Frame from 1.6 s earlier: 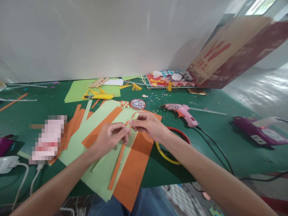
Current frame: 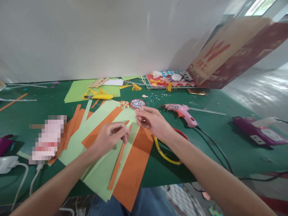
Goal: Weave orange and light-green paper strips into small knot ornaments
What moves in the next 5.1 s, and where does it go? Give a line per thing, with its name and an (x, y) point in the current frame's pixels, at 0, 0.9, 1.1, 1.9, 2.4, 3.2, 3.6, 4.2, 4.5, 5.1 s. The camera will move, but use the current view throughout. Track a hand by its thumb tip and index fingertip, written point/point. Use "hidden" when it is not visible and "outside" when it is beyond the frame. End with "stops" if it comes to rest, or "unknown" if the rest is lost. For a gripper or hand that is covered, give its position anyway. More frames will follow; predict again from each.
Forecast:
narrow light-green paper strip: (113, 143) (111, 147) (110, 147) (133, 161) (138, 157) (135, 159) (136, 162) (134, 159) (134, 159) (134, 162)
left hand: (128, 128)/(127, 139) (128, 131)/(127, 142) (128, 131)/(128, 141) (131, 128)/(129, 140) (127, 124)/(126, 131) (130, 131)/(130, 133) (131, 130)/(131, 133) (131, 131)/(130, 133) (129, 128)/(128, 135) (130, 130)/(130, 138)
right hand: (134, 111)/(141, 118) (133, 127)/(134, 127) (134, 125)/(136, 126) (129, 125)/(132, 126) (130, 128)/(132, 129) (130, 124)/(135, 126) (130, 124)/(134, 126) (130, 124)/(134, 126) (128, 126)/(132, 126) (125, 129)/(131, 130)

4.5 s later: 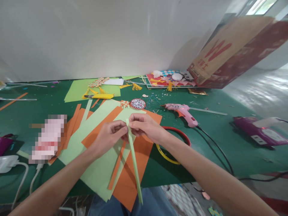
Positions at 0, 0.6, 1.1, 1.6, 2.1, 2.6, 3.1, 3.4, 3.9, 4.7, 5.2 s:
narrow light-green paper strip: (134, 159) (134, 161) (135, 162) (136, 162) (132, 165) (133, 165) (134, 164) (132, 170) (131, 173) (138, 163) (149, 166)
left hand: (130, 128)/(128, 135) (130, 129)/(130, 137) (131, 131)/(131, 137) (134, 132)/(134, 137) (132, 129)/(135, 137) (131, 130)/(131, 140) (131, 129)/(132, 137) (132, 133)/(131, 144) (133, 139)/(129, 150) (132, 129)/(131, 140) (131, 128)/(129, 134)
right hand: (129, 125)/(132, 126) (125, 129)/(131, 129) (125, 131)/(134, 129) (124, 130)/(135, 128) (124, 127)/(135, 128) (126, 121)/(134, 125) (128, 125)/(132, 127) (134, 133)/(135, 133) (138, 133)/(139, 133) (132, 127)/(134, 128) (134, 132)/(134, 133)

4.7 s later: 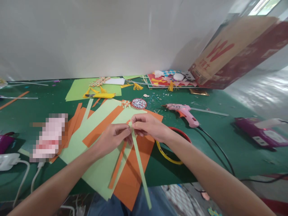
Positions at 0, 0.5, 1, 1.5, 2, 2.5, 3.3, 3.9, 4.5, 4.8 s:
narrow light-green paper strip: (140, 162) (150, 165) (150, 164) (150, 160) (148, 150) (141, 140) (138, 138) (132, 131) (128, 126) (126, 124)
left hand: (133, 129)/(132, 140) (132, 128)/(130, 133) (132, 127)/(130, 135) (132, 126)/(129, 134) (127, 121)/(126, 129) (123, 114)/(121, 124) (132, 122)/(126, 130) (132, 124)/(128, 131) (125, 116)/(122, 126) (130, 123)/(127, 130)
right hand: (133, 127)/(135, 127) (135, 132)/(135, 132) (135, 132)/(136, 134) (132, 129)/(135, 131) stops

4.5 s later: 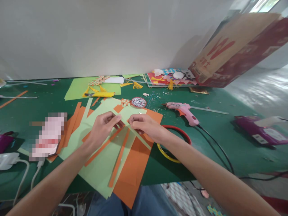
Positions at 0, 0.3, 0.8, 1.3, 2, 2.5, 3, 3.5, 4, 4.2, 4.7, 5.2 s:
narrow light-green paper strip: (127, 125) (125, 123) (122, 119) (113, 110) (97, 105) (108, 140) (105, 140) (111, 138) (115, 135) (120, 130) (131, 114) (140, 96)
left hand: (124, 115)/(122, 125) (130, 122)/(126, 129) (127, 119)/(125, 127) (124, 114)/(122, 123) (121, 113)/(120, 121) (121, 124)/(127, 123) (127, 115)/(129, 130) (127, 124)/(130, 132) (128, 125)/(129, 135) (128, 124)/(130, 135) (126, 122)/(128, 132) (113, 111)/(116, 120)
right hand: (132, 126)/(134, 128) (131, 126)/(133, 128) (132, 126)/(133, 127) (133, 126)/(135, 128) (132, 125)/(136, 125) (132, 110)/(128, 122) (128, 119)/(129, 120) (127, 120)/(131, 123) (133, 112)/(140, 117) (138, 105)/(144, 112) (137, 105)/(142, 113) (158, 87)/(162, 98)

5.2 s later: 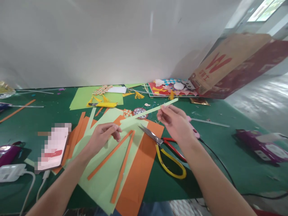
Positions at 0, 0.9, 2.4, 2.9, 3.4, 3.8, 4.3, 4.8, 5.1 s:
narrow light-green paper strip: (144, 113) (122, 157) (122, 164) stops
wider light-green paper strip: (90, 123) (89, 117) (127, 142) (131, 143) (128, 145) (127, 143) stops
left hand: (118, 125)/(120, 134) (86, 123)/(89, 116) (128, 135)/(125, 138) (127, 131)/(124, 131) (131, 135)/(128, 143) (131, 135)/(132, 145) (135, 141)/(134, 144) (135, 140)/(133, 146) (136, 140)/(134, 143)
right hand: (161, 105)/(164, 114) (129, 138)/(133, 143) (127, 139)/(132, 144) (129, 137)/(136, 142) (129, 140)/(132, 144) (130, 135)/(129, 135) (131, 137)/(129, 135) (132, 134)/(133, 135) (131, 135)/(133, 136)

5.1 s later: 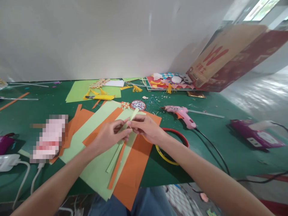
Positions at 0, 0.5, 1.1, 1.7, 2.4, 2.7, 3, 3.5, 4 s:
wider light-green paper strip: (122, 131) (122, 133) (119, 136) (118, 139) (118, 139) (118, 140) (117, 140) (117, 141) (116, 142)
left hand: (133, 128)/(130, 132) (131, 128)/(126, 137) (129, 126)/(125, 136) (128, 127)/(126, 139) (130, 127)/(124, 139) (130, 127)/(123, 139) (129, 127)/(123, 139) (130, 127)/(123, 139) (128, 127)/(123, 142)
right hand: (127, 122)/(129, 125) (131, 117)/(139, 125) (129, 117)/(137, 126) (127, 120)/(131, 127) (128, 120)/(138, 129) (129, 118)/(139, 129) (129, 118)/(138, 128) (128, 120)/(125, 126) (128, 118)/(123, 123)

